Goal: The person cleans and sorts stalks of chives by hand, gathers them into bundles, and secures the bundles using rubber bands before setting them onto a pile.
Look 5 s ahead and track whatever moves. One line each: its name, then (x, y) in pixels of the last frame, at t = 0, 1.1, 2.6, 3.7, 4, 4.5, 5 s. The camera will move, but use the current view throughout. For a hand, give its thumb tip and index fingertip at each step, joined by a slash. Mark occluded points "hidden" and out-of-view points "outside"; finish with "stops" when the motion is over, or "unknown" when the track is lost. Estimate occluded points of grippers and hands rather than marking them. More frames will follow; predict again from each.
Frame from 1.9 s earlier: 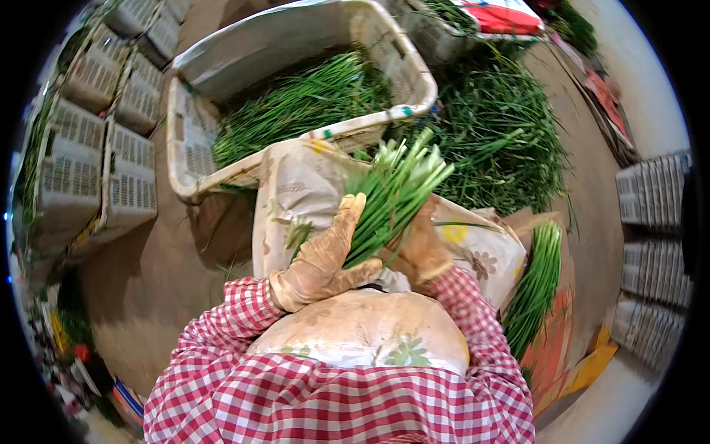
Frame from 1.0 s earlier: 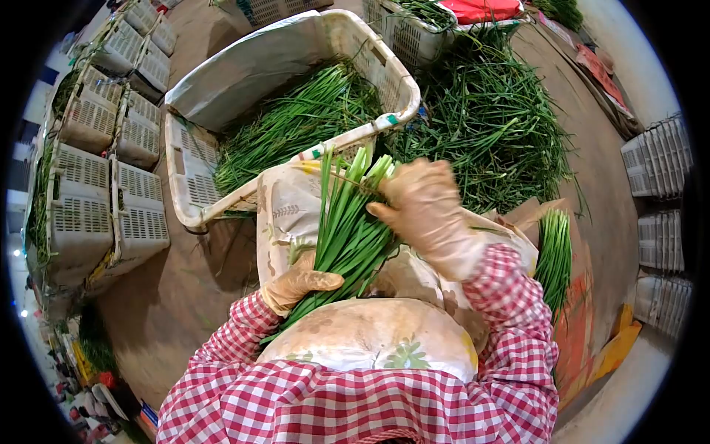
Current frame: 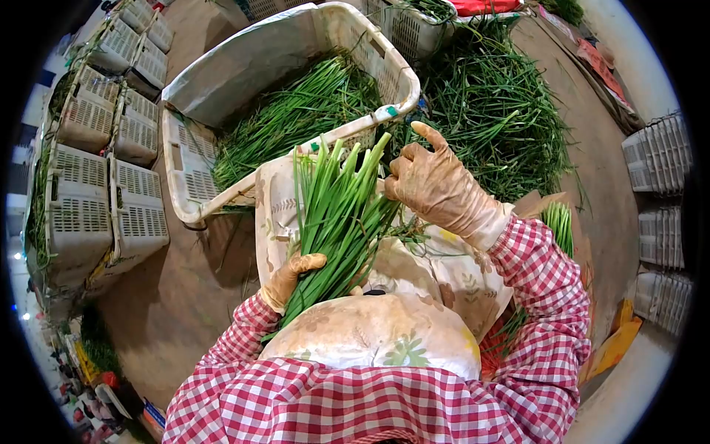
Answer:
bunch of green chives: (333, 239) (315, 233) (324, 242) (337, 236) (336, 237) (359, 251) (358, 244)
left hand: (324, 262)/(345, 242) (290, 249)/(314, 243) (295, 261)/(324, 250) (326, 283)/(339, 237) (327, 284)/(339, 243) (338, 299)/(345, 245) (339, 296)/(347, 254)
right hand: (398, 193)/(402, 181) (339, 274)/(333, 264) (479, 144)/(477, 142) (379, 196)/(367, 166) (450, 136)/(438, 137) (383, 192)/(377, 186) (535, 67)/(526, 75)

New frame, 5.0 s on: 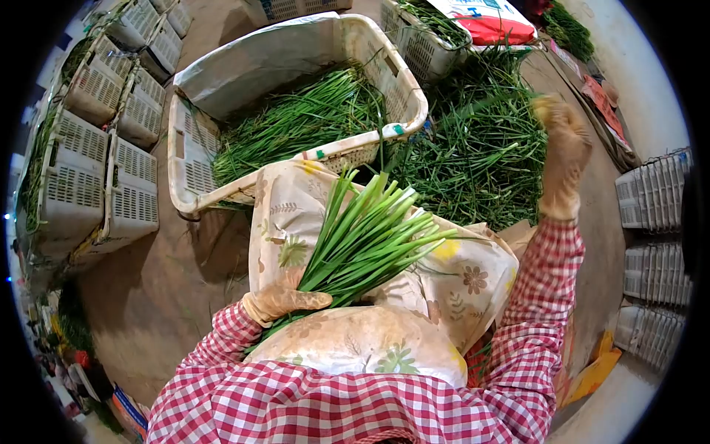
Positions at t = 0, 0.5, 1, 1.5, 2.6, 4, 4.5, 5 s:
bunch of green chives: (355, 253) (359, 260) (359, 261) (359, 260) (335, 222) (457, 218) (408, 229) (408, 275)
left hand: (332, 302)/(343, 262) (331, 307)/(342, 273) (333, 308)/(345, 275) (331, 307)/(342, 276) (332, 249)/(343, 233) (285, 116)/(320, 113) (398, 155)/(432, 132) (396, 160)/(411, 164)
right hand: (543, 103)/(533, 110) (415, 219)/(417, 211) (385, 205)/(396, 191) (495, 103)/(504, 106) (424, 237)/(418, 222) (455, 237)/(442, 227) (405, 266)/(382, 241) (396, 208)/(398, 204)

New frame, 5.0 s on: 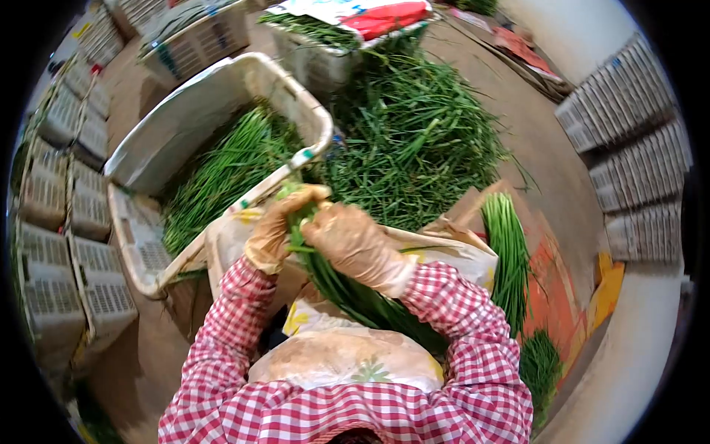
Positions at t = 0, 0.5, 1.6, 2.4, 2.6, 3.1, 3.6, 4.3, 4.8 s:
bunch of green chives: (349, 291) (307, 193) (318, 208) (280, 269) (307, 271) (368, 303) (361, 282) (341, 283) (362, 276)
left hand: (300, 190)/(317, 187) (189, 122)/(198, 146) (319, 143)/(324, 136) (235, 204)/(263, 195) (259, 212)/(287, 209) (355, 244)/(372, 236) (353, 214)/(368, 220) (325, 205)/(331, 193) (355, 207)/(361, 199)
right hand: (317, 234)/(317, 229) (434, 208)/(442, 195) (388, 179)/(392, 168) (382, 167)/(390, 141) (327, 232)/(313, 218) (400, 266)/(405, 251) (427, 207)/(416, 206) (340, 236)/(347, 219) (385, 203)/(397, 201)

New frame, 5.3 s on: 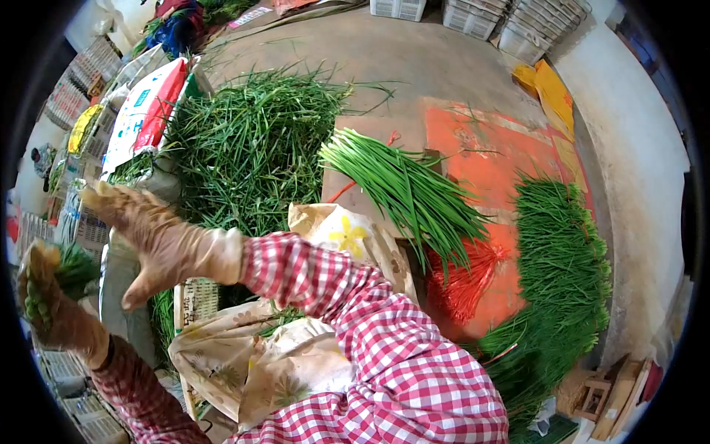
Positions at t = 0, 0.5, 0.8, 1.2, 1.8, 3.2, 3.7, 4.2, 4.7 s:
bunch of green chives: (69, 272) (304, 107) (398, 144) (376, 166) (364, 175) hidden hidden hidden hidden
bunch of green chives: hidden hidden hidden hidden hidden (161, 303) (149, 297) (131, 315) (128, 303)
left hand: (41, 283)/(31, 256) (213, 50)/(230, 52) (226, 125)/(236, 126) (268, 190)/(275, 194) (156, 230)/(172, 234) (166, 288)/(152, 285) (151, 300)/(146, 295) (142, 327)/(134, 317) (137, 317)/(127, 303)
right hand: (136, 306)/(95, 190) (367, 143)/(351, 83) (412, 166)/(419, 131) (369, 188)/(389, 144) (360, 185)/(367, 144) (205, 251)/(193, 234) (160, 255)/(145, 247) (124, 300)/(119, 277) (114, 280)/(116, 275)

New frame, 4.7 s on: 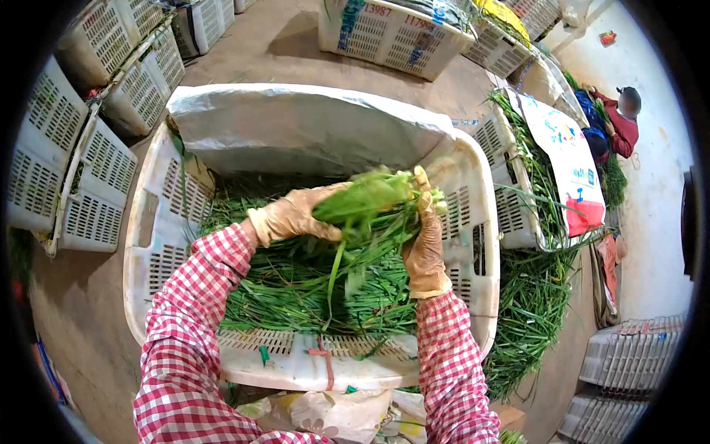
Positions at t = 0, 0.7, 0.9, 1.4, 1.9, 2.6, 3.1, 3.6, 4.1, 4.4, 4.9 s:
bunch of green chives: (366, 209) (584, 257) hidden (575, 437) (574, 412) outside outside outside outside outside outside

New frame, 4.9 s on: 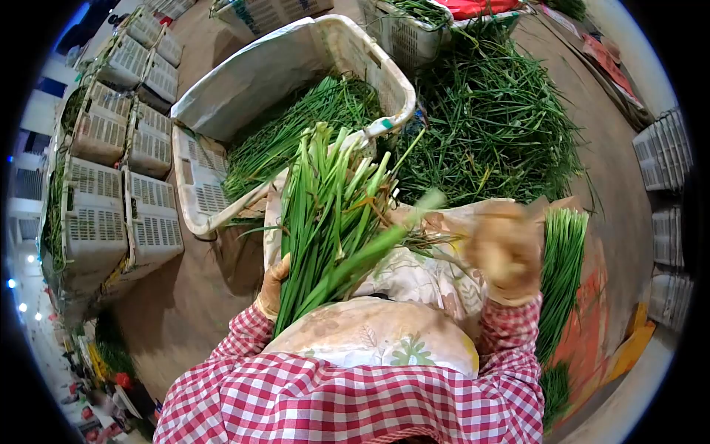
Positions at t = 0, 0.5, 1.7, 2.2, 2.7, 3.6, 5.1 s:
bunch of green chives: (324, 233) (326, 235) (326, 237) (334, 239) (342, 233) (341, 238) (332, 234)
left hand: (288, 257)/(312, 247) (280, 262)/(304, 252) (264, 245)/(304, 227) (262, 246)/(308, 225) (261, 254)/(310, 227) (263, 254)/(311, 232) (276, 260)/(312, 229)
right hand: (464, 244)/(443, 244) (499, 151)/(520, 131) (377, 228)/(383, 201) (507, 301)/(479, 322) (415, 222)/(414, 210) (416, 202)/(425, 200) (393, 240)/(406, 194)

